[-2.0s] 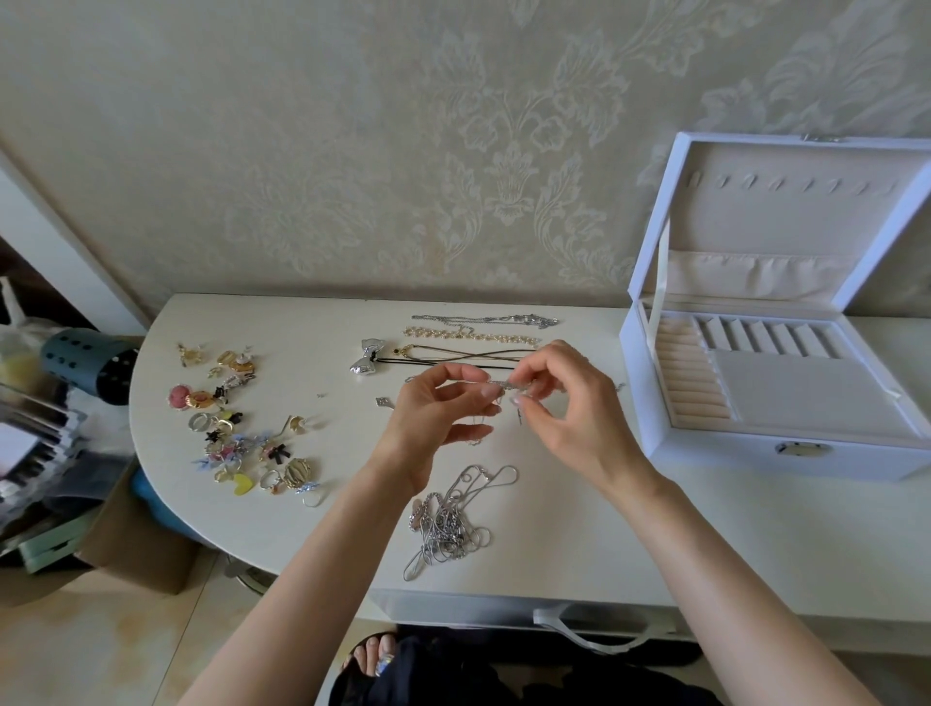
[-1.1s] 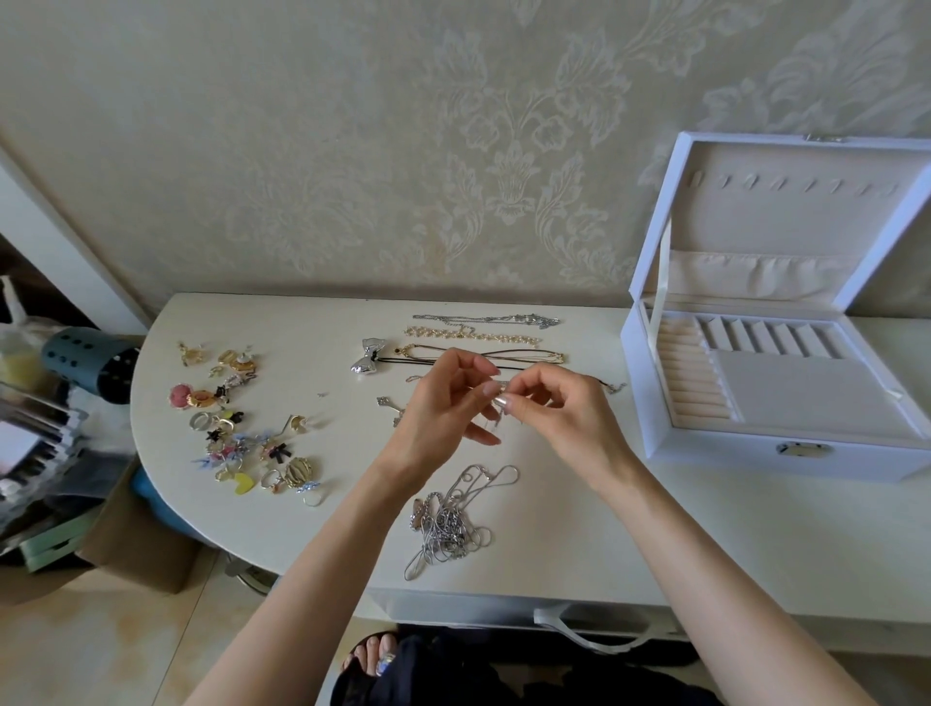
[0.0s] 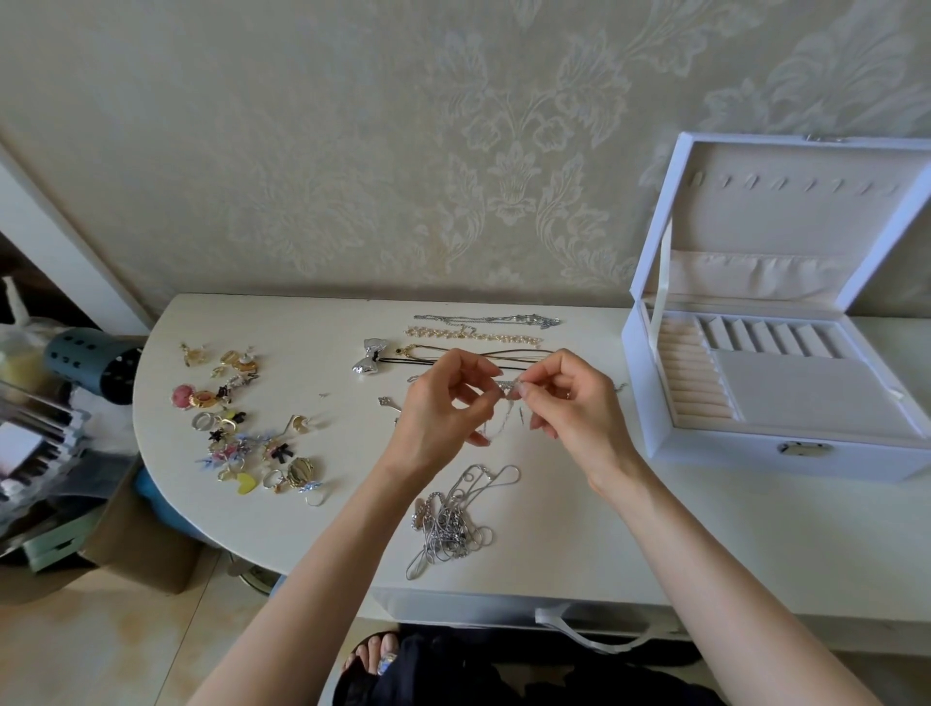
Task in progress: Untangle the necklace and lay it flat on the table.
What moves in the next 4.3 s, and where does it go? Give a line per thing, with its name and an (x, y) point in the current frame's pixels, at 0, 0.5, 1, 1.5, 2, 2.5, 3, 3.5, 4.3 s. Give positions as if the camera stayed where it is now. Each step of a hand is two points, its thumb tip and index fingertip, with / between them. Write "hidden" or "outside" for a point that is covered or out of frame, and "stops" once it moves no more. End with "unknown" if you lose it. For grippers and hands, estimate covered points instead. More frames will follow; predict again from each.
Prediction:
left hand: (494, 392)/(495, 376) (488, 397)/(499, 388) (489, 396)/(492, 392) (498, 399)/(501, 395) (491, 402)/(490, 401) (498, 401)/(493, 401) (495, 402)/(497, 405) (485, 397)/(487, 400) (492, 384)/(490, 375)
right hand: (518, 389)/(525, 388) (515, 393)/(517, 391) (501, 403)/(498, 392) (512, 400)/(507, 398) (508, 396)/(507, 397) (504, 400)/(512, 398) (507, 406)/(521, 404) (503, 409)/(501, 386) (526, 389)/(532, 368)

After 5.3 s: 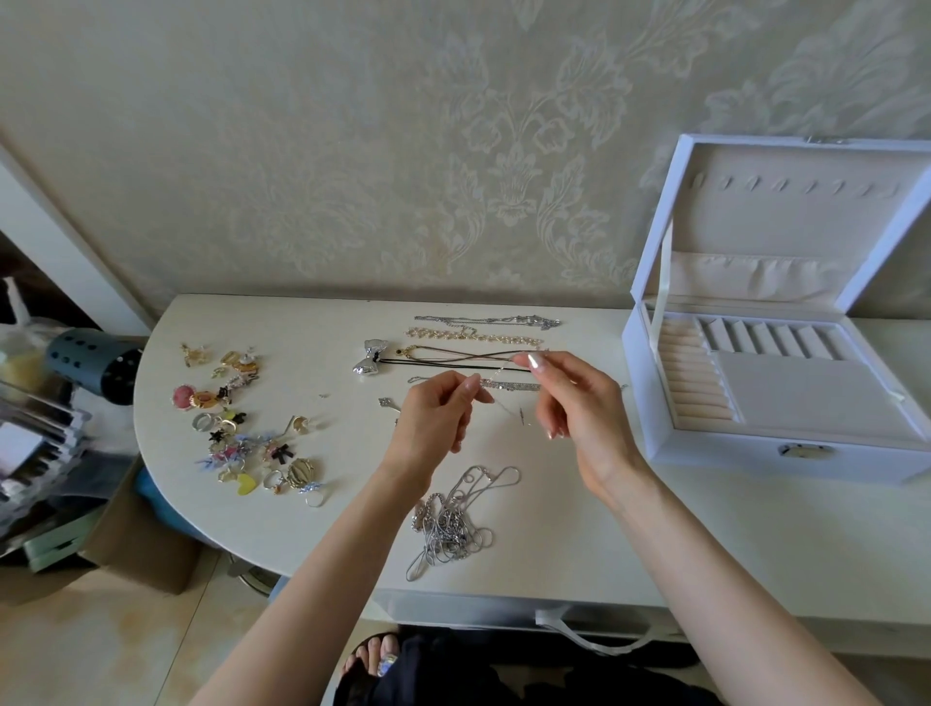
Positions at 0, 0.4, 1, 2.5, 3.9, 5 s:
thin necklace with cross pendant: (495, 387) (489, 393) (472, 365) (468, 357) (491, 359) (491, 357)
left hand: (474, 378)/(487, 402) (483, 377)/(481, 405) (423, 365)/(430, 386) (432, 242)/(436, 266) (347, 280)/(347, 295) (349, 334)/(359, 347)
right hand: (534, 355)/(515, 357) (524, 363)/(506, 366) (561, 321)/(557, 338) (494, 344)/(480, 341) (564, 395)/(571, 398) (582, 368)/(582, 368)

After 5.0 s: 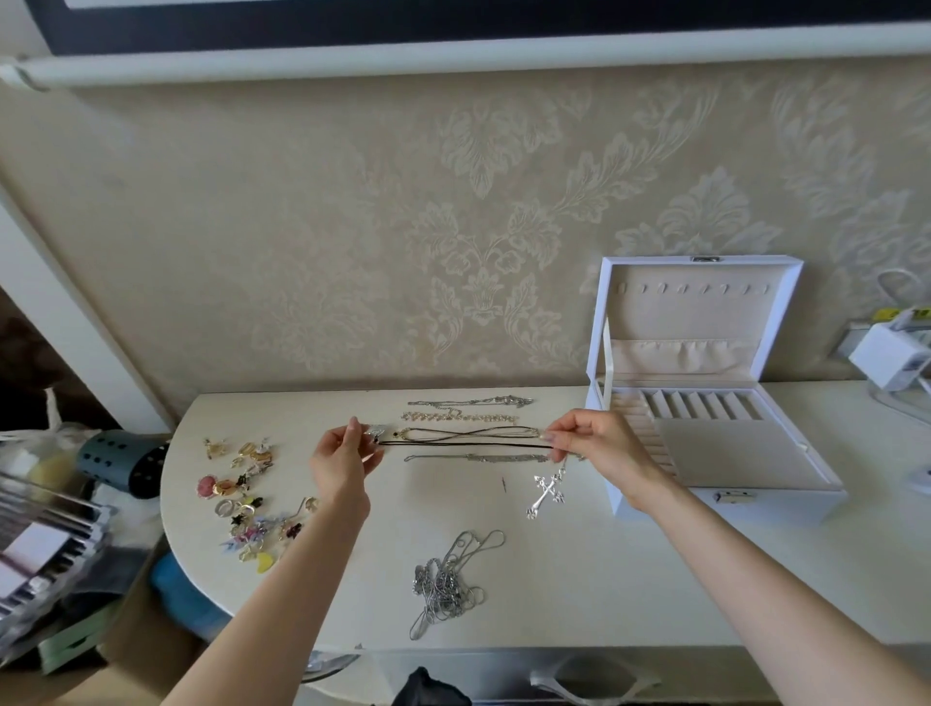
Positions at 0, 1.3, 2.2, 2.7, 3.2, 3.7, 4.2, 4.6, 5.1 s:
thin necklace with cross pendant: (473, 435) (467, 467) (459, 495) stops
plain thin silver chain: (445, 578) (445, 578) (452, 581) (438, 571) (454, 562) (447, 560) (446, 547) stops
thick silver chain necklace: (448, 591) (448, 591) (448, 591) (442, 583) (462, 572) stops
left hand: (354, 422)/(363, 433) (369, 465)/(359, 464) (440, 585)/(436, 547) (432, 539)/(430, 534) (434, 563)/(431, 560) (435, 547)/(427, 545) (435, 512)/(434, 527) (441, 494)/(435, 523) (432, 510)/(416, 542)
right hand: (547, 440)/(547, 440) (564, 468)/(551, 462) (511, 528)/(505, 529) (463, 581)/(460, 576) (489, 563)/(485, 562) (460, 564)/(454, 552) (464, 531)/(452, 523) (445, 560)/(449, 524) (475, 538)/(454, 521)

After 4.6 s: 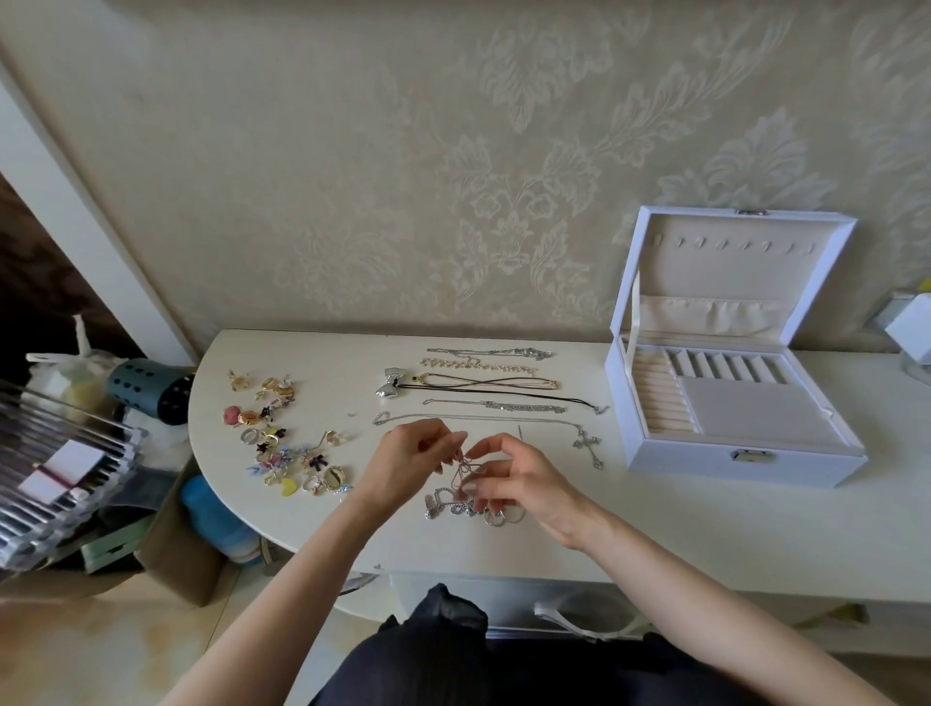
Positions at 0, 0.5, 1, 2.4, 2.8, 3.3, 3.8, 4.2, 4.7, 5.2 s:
plain thin silver chain: (465, 477) (466, 482) (469, 464) (482, 448) (493, 446) (495, 450) (502, 441) (492, 444) (480, 438) (474, 432)
left hand: (462, 434)/(454, 460) (451, 449)/(436, 476) (469, 421)/(459, 451) (485, 475)/(473, 473) (491, 466)/(487, 459) (484, 420)/(492, 442) (483, 412)/(491, 425) (473, 401)/(480, 416) (415, 427)/(418, 429) (388, 420)/(392, 422)
right hand: (462, 495)/(467, 463) (492, 476)/(473, 459) (475, 466)/(478, 462) (480, 445)/(480, 446) (490, 434)/(475, 437) (514, 456)/(505, 454) (522, 463)/(515, 465) (527, 458)/(525, 461) (553, 439)/(559, 442) (560, 432)/(565, 441)

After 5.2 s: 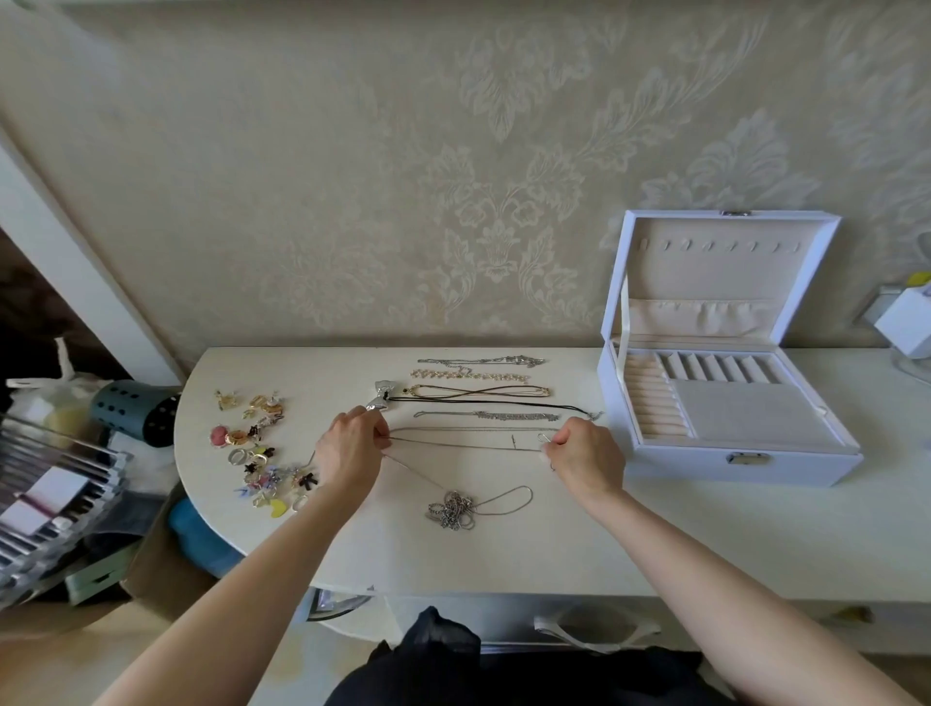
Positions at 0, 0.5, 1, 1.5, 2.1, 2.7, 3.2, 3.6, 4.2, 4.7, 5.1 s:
thick silver chain necklace: (455, 511) (455, 511) (460, 523) (473, 526) (475, 521) (482, 519) (489, 508) (478, 515) stops
left hand: (378, 434)/(383, 436) (378, 446)/(395, 429) (412, 500)/(412, 477) (467, 529)/(457, 509) (439, 468)/(438, 476) (456, 466)/(449, 470) (485, 490)/(484, 492) (448, 455)/(465, 478) (423, 498)/(446, 474) (478, 486)/(481, 484) (459, 453)/(475, 470)
right hand: (554, 441)/(559, 449) (523, 434)/(529, 429) (483, 513)/(487, 514) (500, 506)/(491, 485) (501, 499)/(499, 498) (495, 481)/(498, 472) (483, 468)/(471, 453) (490, 491)/(481, 478) (503, 498)/(476, 472) (498, 489)/(475, 457) (488, 474)/(484, 468)

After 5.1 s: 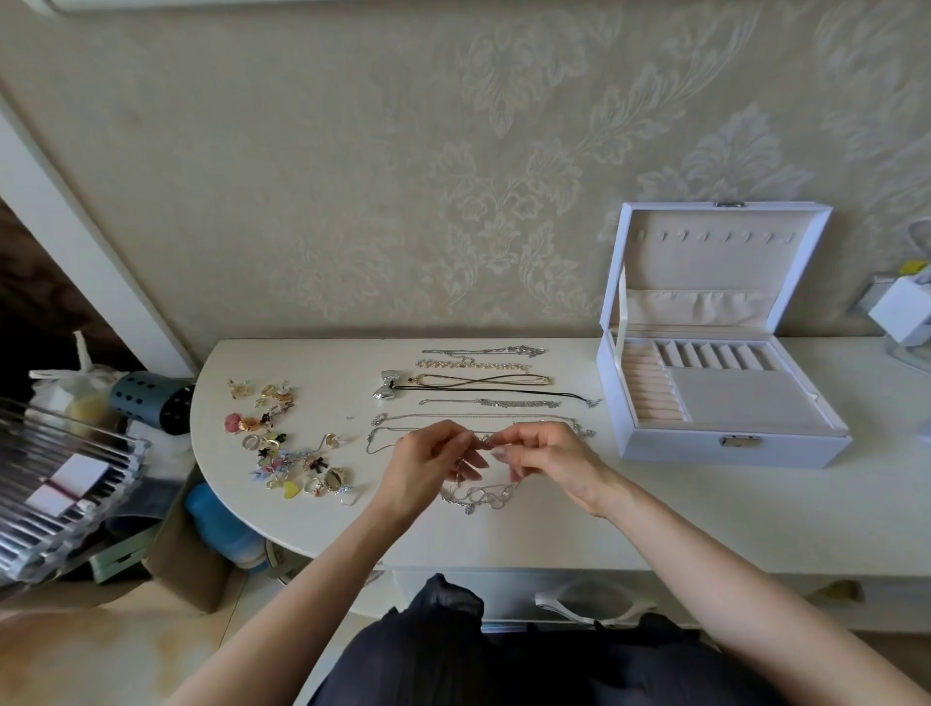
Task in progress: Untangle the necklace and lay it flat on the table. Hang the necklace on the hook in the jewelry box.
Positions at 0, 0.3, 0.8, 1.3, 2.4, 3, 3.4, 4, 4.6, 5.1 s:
thick silver chain necklace: (482, 489) (486, 487) (483, 479) (478, 447) (483, 468) (486, 469) (495, 471) stops
delicate silver charm necklace: (486, 351) (486, 351) (486, 351) (486, 351) (486, 351) (486, 351) (486, 351) (486, 351) (512, 352) (522, 342)
left hand: (463, 436)/(478, 452) (461, 428)/(476, 461) (451, 413)/(437, 448) (387, 408)/(373, 439) (388, 457)/(394, 456) (391, 456)/(395, 451) (411, 454)/(410, 447) (512, 404)/(515, 399) (510, 351)/(493, 333) (514, 316)/(510, 316)
right hand: (490, 456)/(486, 450) (500, 432)/(496, 443) (511, 421)/(521, 451) (558, 414)/(582, 449) (583, 469)/(575, 467) (589, 470)/(578, 473) (578, 462)/(572, 467) (555, 406)/(550, 412) (537, 345)/(531, 340) (533, 334)/(539, 330)

